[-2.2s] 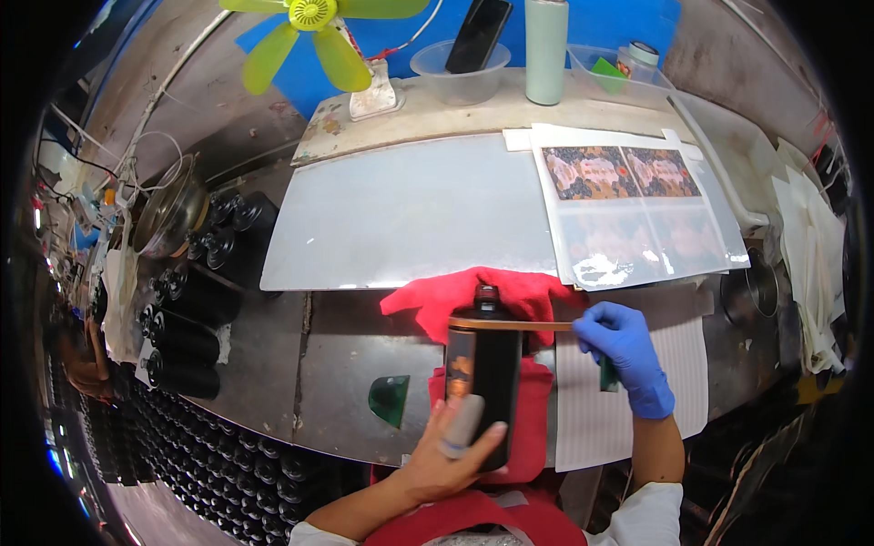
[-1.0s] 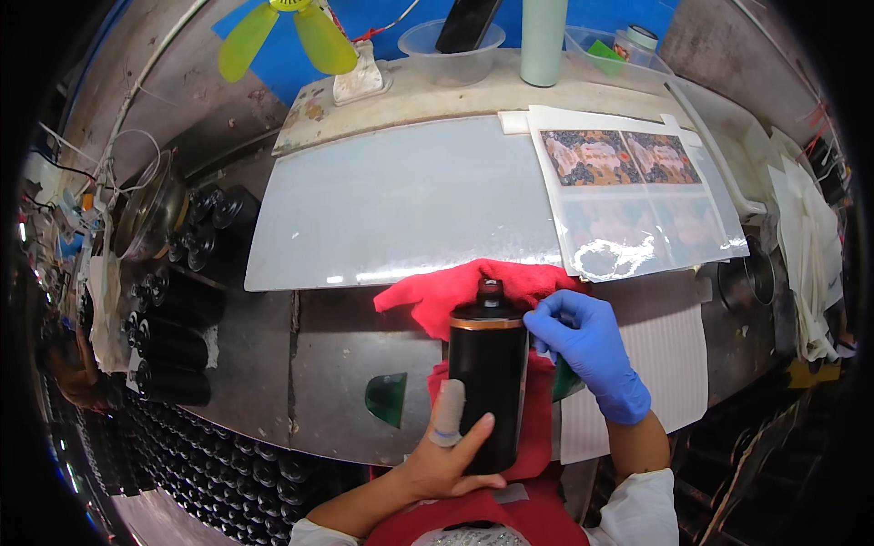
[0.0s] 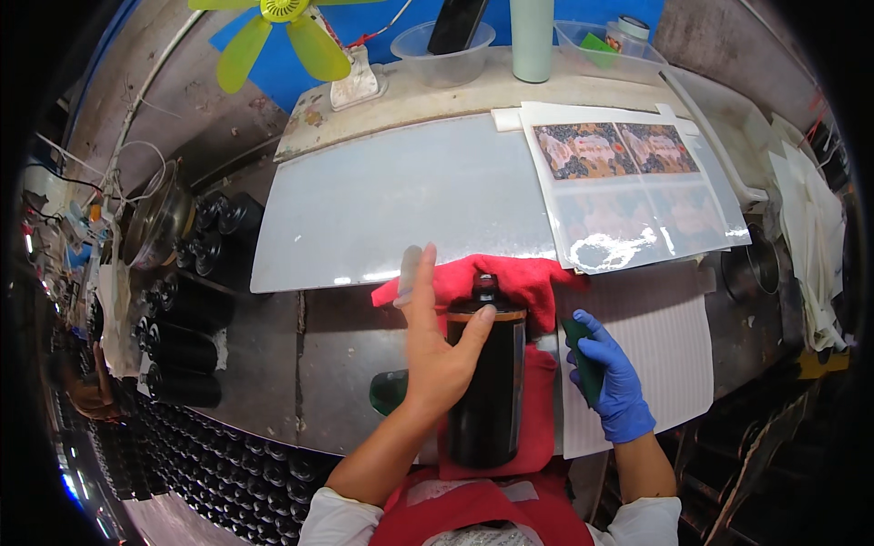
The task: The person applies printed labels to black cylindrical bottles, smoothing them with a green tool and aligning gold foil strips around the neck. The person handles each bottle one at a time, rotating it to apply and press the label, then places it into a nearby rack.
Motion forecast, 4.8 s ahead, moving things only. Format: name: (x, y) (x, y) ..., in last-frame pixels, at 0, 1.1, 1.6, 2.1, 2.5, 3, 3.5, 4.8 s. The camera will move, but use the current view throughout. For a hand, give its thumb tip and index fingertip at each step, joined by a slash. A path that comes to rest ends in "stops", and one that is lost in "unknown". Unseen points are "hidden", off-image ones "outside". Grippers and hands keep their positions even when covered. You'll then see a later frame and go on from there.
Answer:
black bottle with printed label: (486, 379) (479, 366) (478, 369) (476, 364) (477, 380) (485, 379) stops
gold foil strip: (498, 315) (463, 313) (466, 313) (467, 317) (475, 317) (489, 315) stops
green squeegee card: (583, 362) (508, 321) (512, 319) (513, 322) (535, 331) (702, 306) (722, 208) (654, 385)
left hand: (485, 314)/(426, 250) (510, 454)/(509, 409) (511, 462)/(515, 415) (512, 463)/(503, 410) (500, 466)/(447, 396) (494, 450)/(434, 379) (482, 449)/(438, 381) (471, 476)/(415, 406)
right hand: (582, 347)/(572, 319) (519, 315)/(534, 281) (524, 313)/(539, 283) (523, 315)/(537, 285) (540, 319)/(551, 292) (704, 246)/(694, 263) (712, 172)/(721, 181) (648, 340)/(648, 336)

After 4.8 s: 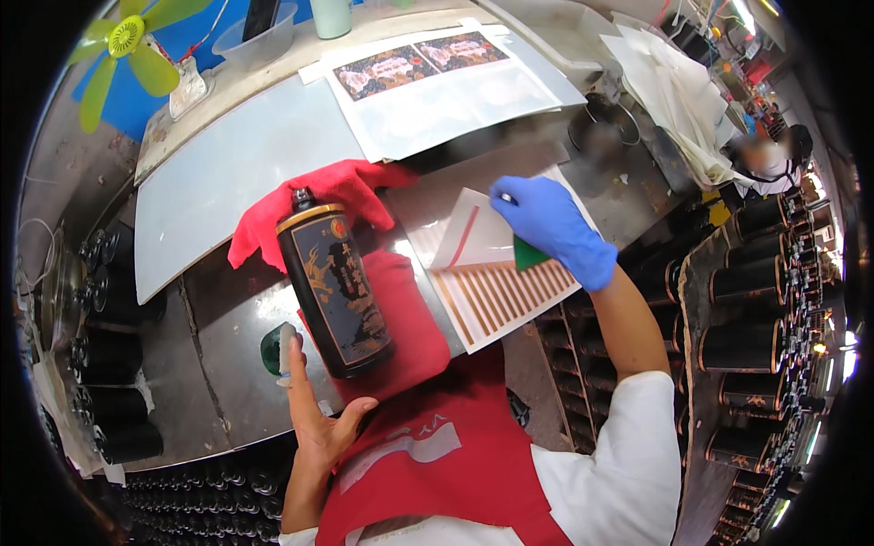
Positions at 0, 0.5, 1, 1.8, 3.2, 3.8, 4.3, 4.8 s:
green squeegee card: (529, 253) (537, 308) (542, 358) (519, 381) (557, 195) (628, 174) (678, 188) (585, 206)
translucent cover sheet: (489, 225) (499, 243) (502, 241) (498, 244) (472, 163) (521, 149) (675, 85) (675, 85)
left hand: (378, 401)/(290, 343) (379, 397)/(306, 338) (374, 399)/(306, 346) (348, 389)/(297, 339) (295, 372)/(261, 337) (283, 362)/(258, 328) (277, 359)/(250, 328) (377, 406)/(281, 335)
right hand: (500, 211)/(500, 209) (505, 341)/(495, 333) (504, 332)/(501, 324) (495, 347)/(493, 338) (528, 160)/(522, 154) (592, 121)/(579, 119) (678, 144)/(672, 151) (558, 176)/(566, 176)

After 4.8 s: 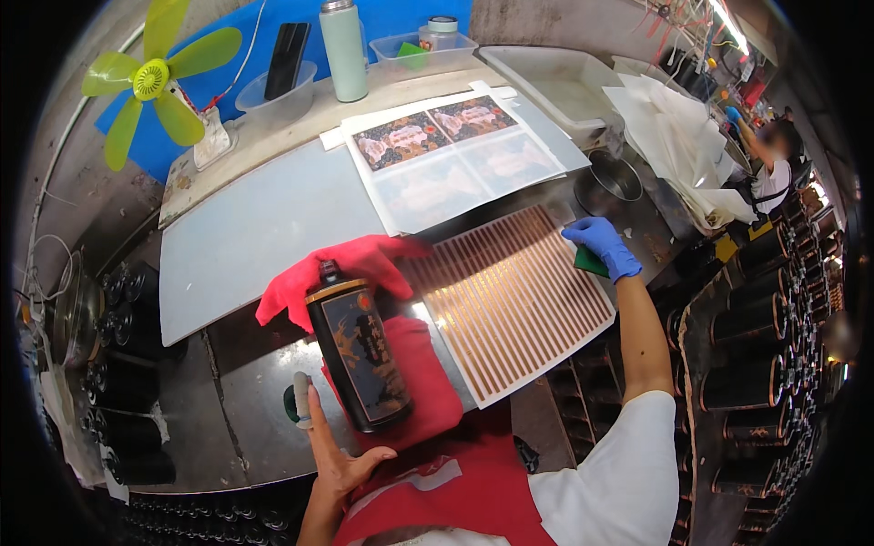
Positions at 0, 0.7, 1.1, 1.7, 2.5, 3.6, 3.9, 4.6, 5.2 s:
black bottle with printed label: (358, 351) (371, 344) (365, 347) (366, 344) (366, 344) (366, 344) (360, 331) (364, 346) (367, 346)
gold foil strip: hidden hidden (522, 302) (424, 456) (407, 412) (402, 414) (434, 399) (421, 414) (427, 414)
green squeegee card: (590, 261) (602, 257) (582, 327) (521, 450) (491, 419) (486, 413) (513, 401) (527, 411) (531, 411)
left hand: (395, 454)/(306, 388) (383, 414)/(334, 366) (409, 423)/(348, 371) (403, 469)/(404, 462) (378, 424)/(371, 424) (367, 422)/(349, 406) (425, 418)/(389, 360) (409, 412)/(347, 354) (388, 420)/(336, 368)
right hand: (564, 234)/(571, 232) (578, 218)/(575, 222) (538, 303)/(531, 306) (453, 449)/(439, 442) (434, 399)/(441, 395) (432, 396)/(436, 391) (457, 391)/(459, 388) (469, 396)/(471, 394) (482, 400)/(483, 396)

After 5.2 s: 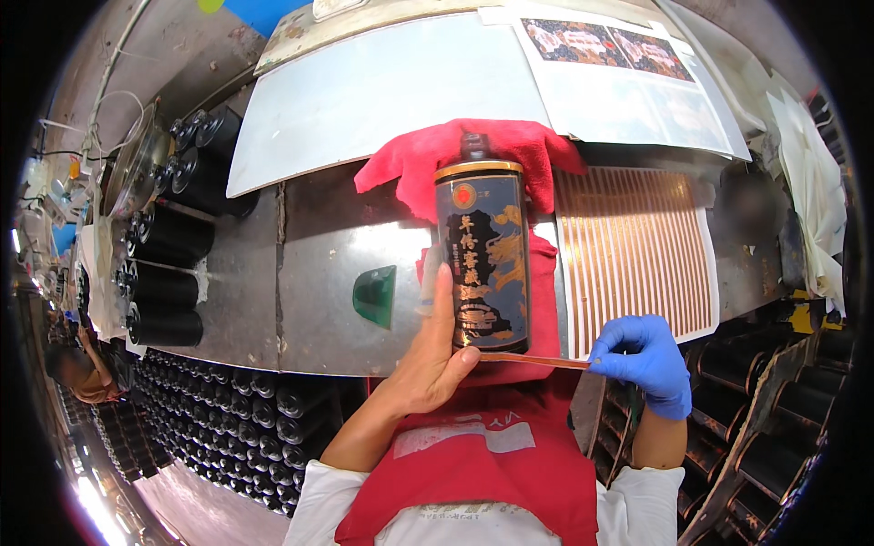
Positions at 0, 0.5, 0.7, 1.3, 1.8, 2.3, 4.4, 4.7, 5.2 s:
gold foil strip: (526, 359) (526, 350) (520, 351) (497, 358) (479, 359) (480, 357) (474, 351) stops
green squeegee card: (634, 399) (625, 379) (620, 373) (603, 391) (577, 396) (570, 398) (542, 363) (517, 380) (516, 378)
left hand: (479, 351)/(437, 268) (476, 348)/(437, 267) (483, 357)/(435, 268) (503, 368)/(453, 270) (489, 360)/(419, 260) (495, 377)/(438, 261) (476, 347)/(423, 251) (482, 349)/(474, 262) (492, 349)/(469, 264)
right hand: (591, 365)/(591, 360) (584, 338)/(586, 338) (577, 332)/(578, 334) (553, 356)/(551, 351) (525, 356)/(524, 354) (520, 350)/(524, 349) (545, 353)/(558, 326) (517, 375)/(533, 339) (517, 373)/(531, 343)

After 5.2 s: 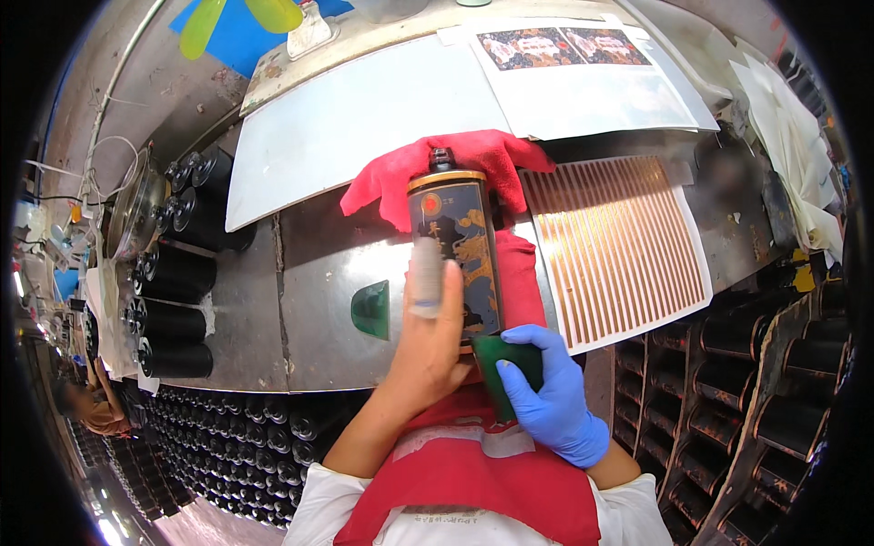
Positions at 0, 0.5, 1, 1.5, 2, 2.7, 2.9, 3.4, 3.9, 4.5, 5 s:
black bottle with printed label: (455, 246) (454, 245) (452, 256) (453, 257) (453, 258) (453, 258) (450, 264) (452, 290) (716, 471) outside (734, 543)
gold foil strip: (447, 176) (446, 175) (443, 179) (443, 176) (443, 178) (443, 178) (430, 186) (429, 224) (737, 487) hidden hidden
gold foil strip: (466, 349) (472, 348) (468, 350) (473, 349) (468, 347) (468, 347) (458, 351) (457, 369) (633, 486) (694, 541) hidden
green squeegee card: (505, 369) (511, 369) (518, 363) (530, 353) (533, 354) (622, 272) (484, 183) (502, 205) (726, 541) hidden hidden
left hand: (483, 347)/(445, 266) (482, 348)/(480, 266) (470, 349)/(431, 264) (469, 352)/(423, 270) (472, 384)/(426, 346) (502, 406)/(521, 396) (391, 356)/(361, 332) (356, 332)/(333, 311) (425, 374)/(429, 364) (517, 400)/(534, 388) (567, 400)/(594, 392)
right hand: (506, 364)/(515, 333) (509, 357)/(518, 326) (513, 350)/(521, 322) (529, 338)/(537, 314) (532, 339)/(539, 317) (611, 214)/(607, 231) (441, 143)/(438, 138) (432, 183)/(456, 178) (787, 486)/(781, 483) unknown

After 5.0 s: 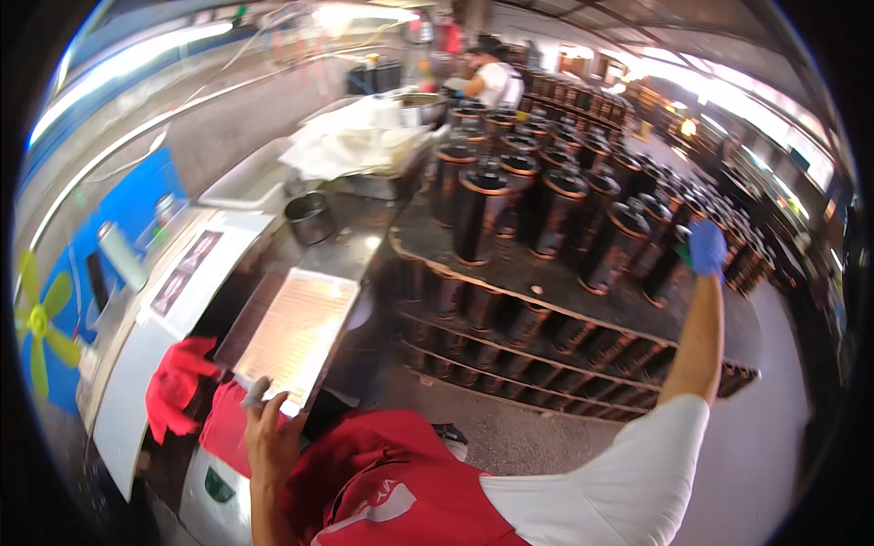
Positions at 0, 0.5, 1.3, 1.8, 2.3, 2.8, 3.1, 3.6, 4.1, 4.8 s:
green squeegee card: (684, 254) (595, 295) (270, 388) (263, 375) (257, 362) (259, 232) (254, 227) (204, 310) (228, 374) (223, 377)
plain black bottle: hidden hidden (117, 530) (176, 423) (195, 405) stops
printed decal label: (199, 251) (199, 251) (199, 251) (199, 251) (199, 251) (229, 244) (233, 225) (175, 337) (209, 411) (208, 409)
left hand: (297, 417)/(288, 395) (257, 468)/(238, 457) unknown
right hand: (693, 228)/(700, 231) (455, 288)/(460, 281) (244, 393)/(243, 386) (243, 428)/(207, 394) (227, 369)/(217, 354) (239, 234)/(251, 229) (236, 209)/(243, 202) (180, 322)/(171, 318) (195, 378)/(197, 376) (195, 375)/(200, 374)

